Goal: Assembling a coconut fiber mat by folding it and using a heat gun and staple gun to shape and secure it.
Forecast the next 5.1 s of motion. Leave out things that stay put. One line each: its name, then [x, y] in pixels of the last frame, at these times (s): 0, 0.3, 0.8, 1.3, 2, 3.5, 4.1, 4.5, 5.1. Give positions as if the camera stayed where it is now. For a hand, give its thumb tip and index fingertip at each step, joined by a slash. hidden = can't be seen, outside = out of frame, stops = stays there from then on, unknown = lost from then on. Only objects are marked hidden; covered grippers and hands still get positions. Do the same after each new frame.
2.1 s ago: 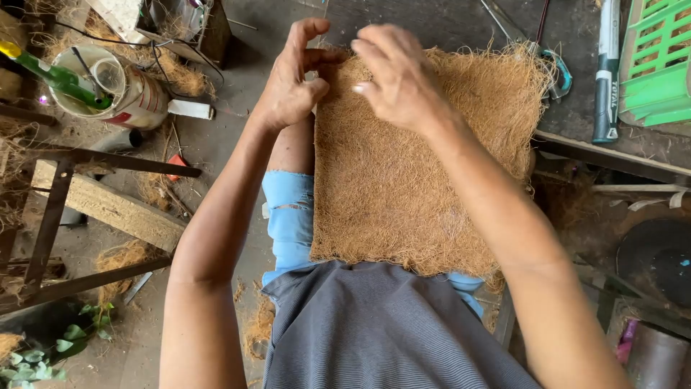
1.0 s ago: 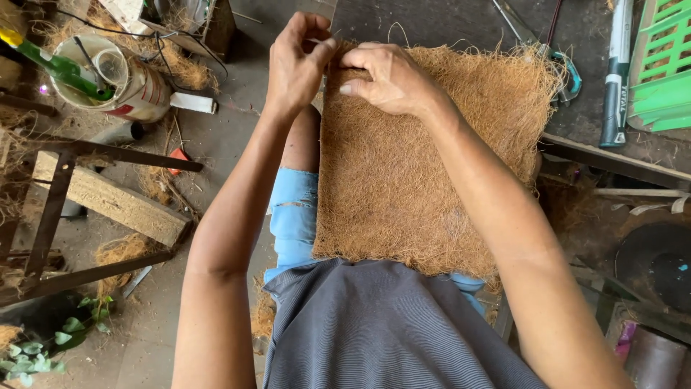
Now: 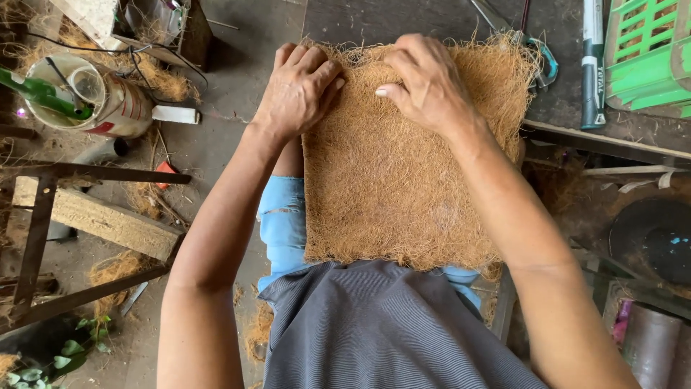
left hand: [343, 77]/[337, 70] [375, 91]/[372, 63] [375, 87]/[368, 71] [411, 85]/[405, 73] [412, 79]/[411, 68] [371, 71]/[360, 55] [377, 76]/[370, 73] [401, 79]/[391, 83] [405, 72]/[394, 61]
right hand: [378, 89]/[390, 60] [377, 90]/[393, 76] [424, 95]/[431, 57] [454, 94]/[466, 62] [472, 86]/[466, 71] [440, 80]/[434, 62] [442, 81]/[436, 75] [445, 82]/[438, 80] [442, 77]/[438, 67]

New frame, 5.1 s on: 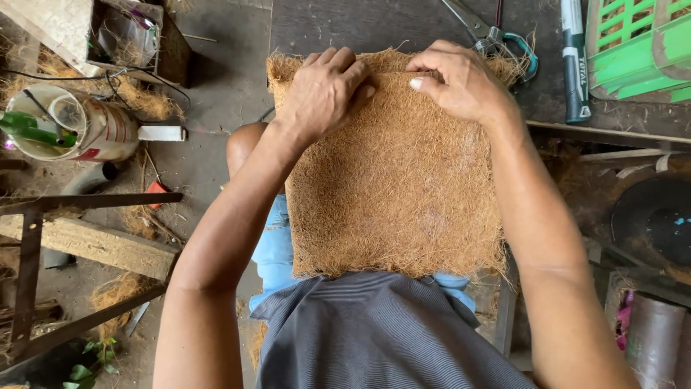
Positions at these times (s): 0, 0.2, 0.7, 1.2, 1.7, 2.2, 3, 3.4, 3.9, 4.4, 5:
left hand: [374, 85]/[363, 74] [367, 85]/[357, 77] [367, 74]/[352, 80] [362, 79]/[355, 61] [308, 85]/[293, 74] [324, 83]/[309, 89] [315, 77]/[295, 81] [307, 75]/[293, 75] [311, 82]/[303, 64] [342, 122]/[340, 73] [343, 122]/[340, 74]
right hand: [415, 85]/[411, 74] [425, 77]/[417, 69] [397, 61]/[384, 42] [367, 65]/[362, 62] [364, 79]/[355, 75] [357, 82]/[372, 91] [354, 82]/[370, 90] [358, 77]/[375, 89] [360, 76]/[370, 88] [402, 84]/[407, 82] [433, 86]/[437, 87]

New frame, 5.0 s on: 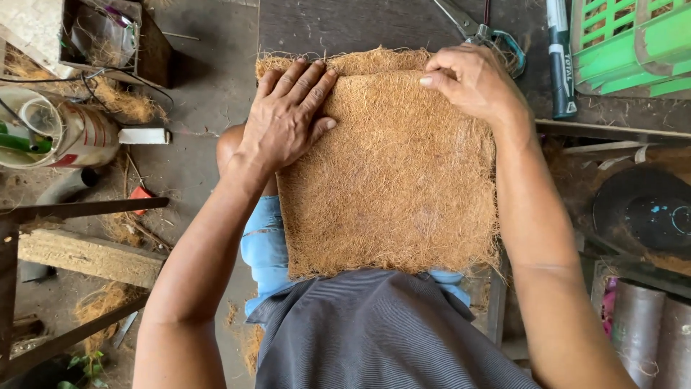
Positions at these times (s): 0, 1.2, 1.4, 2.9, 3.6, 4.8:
folded brown coconut fiber mat: [385, 162] [390, 165] [380, 160] [347, 27] [349, 14] [350, 37]
left hand: [337, 121]/[333, 72] [355, 90]/[330, 78] [335, 99]/[308, 82] [242, 11]/[228, 34] [291, 88]/[281, 88] [335, 106]/[342, 77]
right hand: [425, 83]/[430, 84] [524, 104]/[530, 84] [523, 183]/[508, 176] [393, 154]/[390, 152] [462, 51]/[462, 14] [377, 105]/[375, 77]

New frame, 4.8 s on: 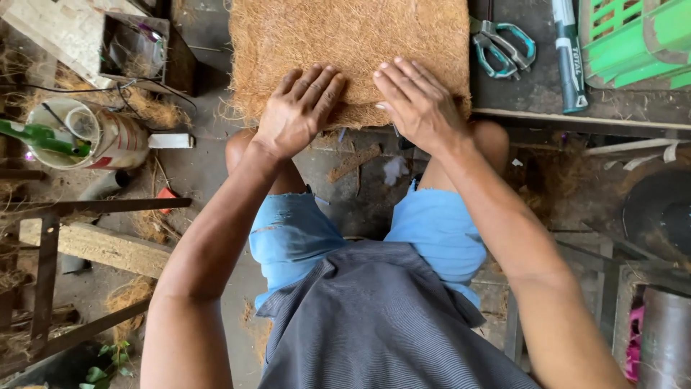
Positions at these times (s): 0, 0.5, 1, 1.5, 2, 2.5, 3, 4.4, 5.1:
folded brown coconut fiber mat: [351, 38] [347, 38] [348, 39] [350, 41] [349, 40] [350, 31] [353, 32] [336, 37] [337, 37]
left hand: [338, 105]/[343, 76] [350, 101]/[358, 78] [332, 107]/[344, 82] [277, 108]/[288, 86] [289, 112]/[285, 86] [320, 134]/[330, 91] [442, 94]/[456, 71] [367, 144]/[359, 126] [300, 100]/[293, 107]
right hand: [380, 102]/[376, 75] [381, 93]/[377, 77] [364, 106]/[360, 79] [364, 107]/[359, 81] [333, 112]/[332, 77] [453, 91]/[444, 67] [466, 113]/[484, 76] [381, 120]/[396, 94] [399, 114]/[384, 104]

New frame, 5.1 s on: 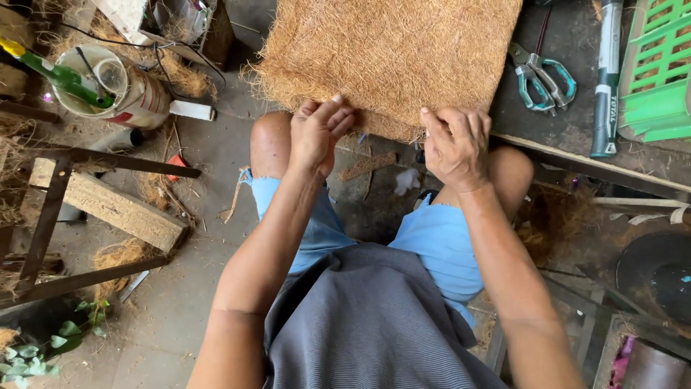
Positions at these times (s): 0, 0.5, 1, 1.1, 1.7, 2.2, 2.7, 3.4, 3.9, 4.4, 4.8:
folded brown coconut fiber mat: [391, 40] [390, 39] [390, 37] [391, 38] [390, 43] [391, 44] [387, 48] [386, 47] [388, 45] [399, 52] [400, 44]
left hand: [341, 94]/[332, 100] [307, 105]/[303, 76] [335, 97]/[338, 98] [350, 107]/[361, 94] [380, 120]/[374, 113] [374, 129]/[394, 107] [369, 130]/[388, 106] [363, 141]/[379, 108] [416, 145]/[437, 127] [393, 135]/[406, 109] [371, 96]/[390, 75]
right hand: [435, 126]/[423, 113] [422, 117]/[421, 109] [417, 123]/[420, 112] [403, 126]/[413, 103] [401, 127]/[406, 110] [396, 145]/[405, 120] [498, 126]/[500, 116] [464, 129]/[460, 137] [468, 130]/[461, 135] [482, 126]/[479, 133] [498, 92]/[504, 116]

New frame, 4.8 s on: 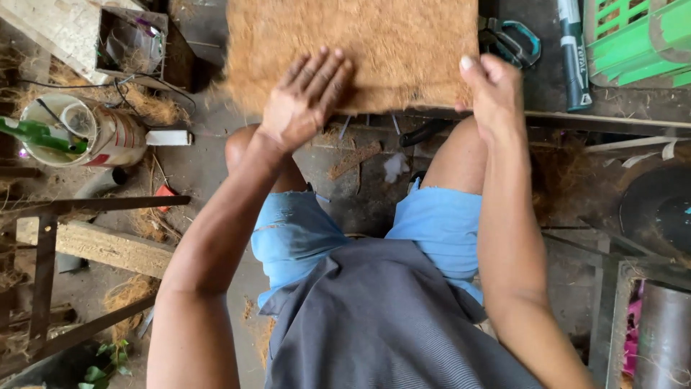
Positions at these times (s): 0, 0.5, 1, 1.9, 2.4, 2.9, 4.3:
folded brown coconut fiber mat: [352, 30] [338, 23] [331, 15] [332, 10] outside outside hidden
left hand: [335, 89]/[348, 64] [332, 81]/[342, 54] [282, 72]/[290, 56] [275, 87]/[289, 66] [345, 117]/[330, 106] [272, 65]/[249, 64] unknown
right hand: [462, 60]/[472, 83] [372, 69]/[369, 57] [369, 71]/[365, 58] [324, 79]/[319, 70] [448, 12]/outside [359, 99]/[372, 68] unknown

